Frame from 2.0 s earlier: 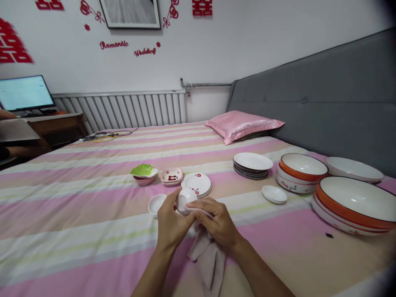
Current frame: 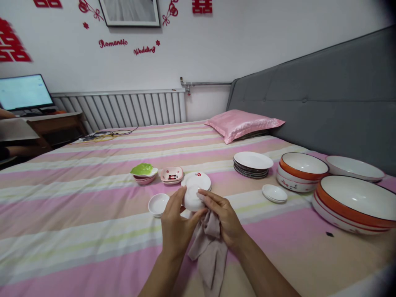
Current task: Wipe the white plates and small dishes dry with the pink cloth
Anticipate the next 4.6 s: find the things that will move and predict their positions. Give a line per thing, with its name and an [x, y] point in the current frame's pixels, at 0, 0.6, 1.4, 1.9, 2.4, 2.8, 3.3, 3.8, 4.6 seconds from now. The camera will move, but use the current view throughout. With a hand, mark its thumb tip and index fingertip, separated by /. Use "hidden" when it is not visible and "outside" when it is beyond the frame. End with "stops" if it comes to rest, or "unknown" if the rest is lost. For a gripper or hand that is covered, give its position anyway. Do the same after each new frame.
small white dish: [195, 200] [200, 203] [199, 195] [199, 199] [199, 195] [200, 194] [202, 203] [200, 199] [199, 196]
left hand: [203, 208]/[188, 187] [200, 202]/[199, 200] [201, 198]/[199, 204] [202, 206]/[196, 189] [196, 197]/[193, 194] [203, 200]/[201, 206] [207, 212]/[204, 208] [217, 213]/[210, 210] [210, 207]/[210, 197]
right hand: [205, 198]/[199, 190] [209, 205]/[209, 189] [207, 197]/[202, 186] [208, 199]/[201, 188] [210, 194]/[202, 185] [212, 192]/[205, 184] [213, 189]/[202, 188] [212, 190]/[204, 197] [210, 194]/[205, 183]

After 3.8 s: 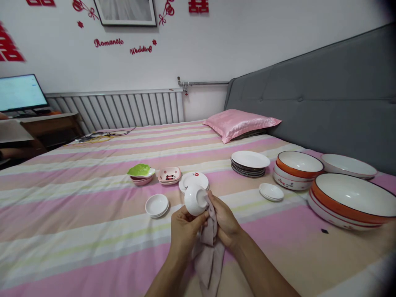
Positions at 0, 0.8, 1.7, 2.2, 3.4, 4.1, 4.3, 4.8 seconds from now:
small white dish: [196, 200] [195, 196] [191, 194] [194, 201] [196, 204] [204, 208] [203, 209] [188, 221]
pink cloth: [209, 245] [206, 250] [207, 244] [207, 244] [207, 243] [208, 245] [208, 247] [207, 271]
left hand: [212, 214]/[206, 210] [206, 207]/[206, 197] [189, 201]/[194, 198] [191, 202]/[197, 194] [195, 205]/[198, 206] [204, 213]/[203, 221] [205, 213]/[202, 221] [196, 212]/[197, 201]
right hand: [208, 190]/[200, 198] [205, 195]/[201, 183] [200, 199]/[200, 198] [199, 200]/[198, 199] [202, 196]/[204, 196] [211, 190]/[210, 193] [209, 191]/[198, 191] [189, 219]/[180, 200]

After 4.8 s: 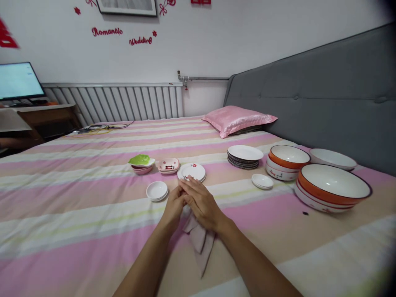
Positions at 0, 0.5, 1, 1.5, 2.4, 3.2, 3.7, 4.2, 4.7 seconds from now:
small white dish: [185, 199] [171, 210] [142, 290] [140, 286] outside outside outside outside outside
pink cloth: [200, 236] [196, 228] [254, 253] outside outside [211, 283] outside outside outside
left hand: [192, 192]/[193, 183] [162, 217]/[163, 205] outside/[133, 272] [128, 295]/[132, 277] outside outside outside outside outside
right hand: [186, 197]/[178, 181] [201, 218]/[200, 200] [298, 223]/[283, 223] outside [199, 285]/[201, 282] [205, 277]/[202, 262] outside outside outside/[178, 263]

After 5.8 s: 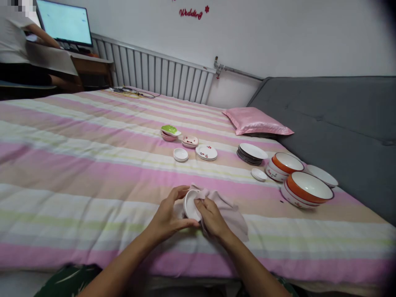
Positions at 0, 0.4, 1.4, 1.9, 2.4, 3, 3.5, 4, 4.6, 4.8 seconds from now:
small white dish: [194, 205] [192, 203] [194, 202] [195, 205] [196, 197] [192, 193] [196, 204] [194, 219] [195, 204] [195, 201]
pink cloth: [225, 213] [224, 213] [227, 214] [229, 216] [227, 217] [226, 216] [232, 216] stops
left hand: [198, 225]/[190, 189] [190, 199]/[190, 191] [198, 213]/[198, 189] [191, 202]/[199, 201] [195, 206]/[192, 188] [188, 198]/[187, 183] [191, 203]/[195, 189] [193, 209]/[201, 206] [192, 203]/[196, 191] [190, 200]/[192, 188]
right hand: [196, 199]/[191, 203] [193, 202]/[191, 211] [197, 199]/[195, 208] [199, 198]/[193, 195] [202, 195]/[197, 193] [200, 197]/[196, 190] [204, 199]/[202, 201] [196, 205]/[194, 203] [203, 197]/[199, 202] [203, 196]/[199, 204]

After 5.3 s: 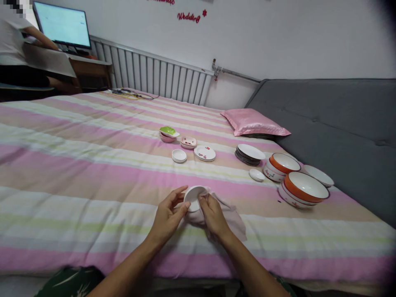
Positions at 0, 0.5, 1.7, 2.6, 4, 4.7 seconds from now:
small white dish: [196, 199] [186, 201] [188, 200] [193, 200] stops
left hand: [190, 202]/[189, 188] [177, 205]/[180, 204] [179, 206]/[183, 194] [196, 210]/[193, 197] [187, 206]/[187, 194] [193, 205]/[190, 200]
right hand: [201, 196]/[194, 199] [199, 202]/[197, 204] [204, 204]/[199, 202] [202, 198]/[196, 200] [204, 202]/[201, 202] [201, 197]/[196, 201]

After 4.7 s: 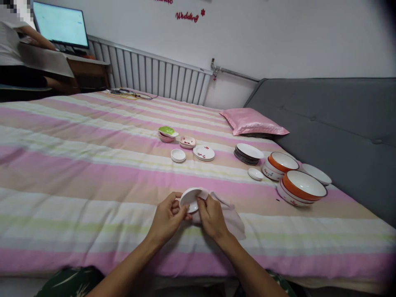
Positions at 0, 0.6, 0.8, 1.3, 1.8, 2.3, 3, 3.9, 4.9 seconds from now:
left hand: [191, 204]/[188, 199] [190, 201]/[185, 200] [191, 204]/[186, 202] [189, 213]/[188, 208] [192, 207]/[187, 200] [186, 205]/[185, 198] [193, 216]/[198, 206] [194, 211]/[195, 194] [196, 214]/[199, 211]

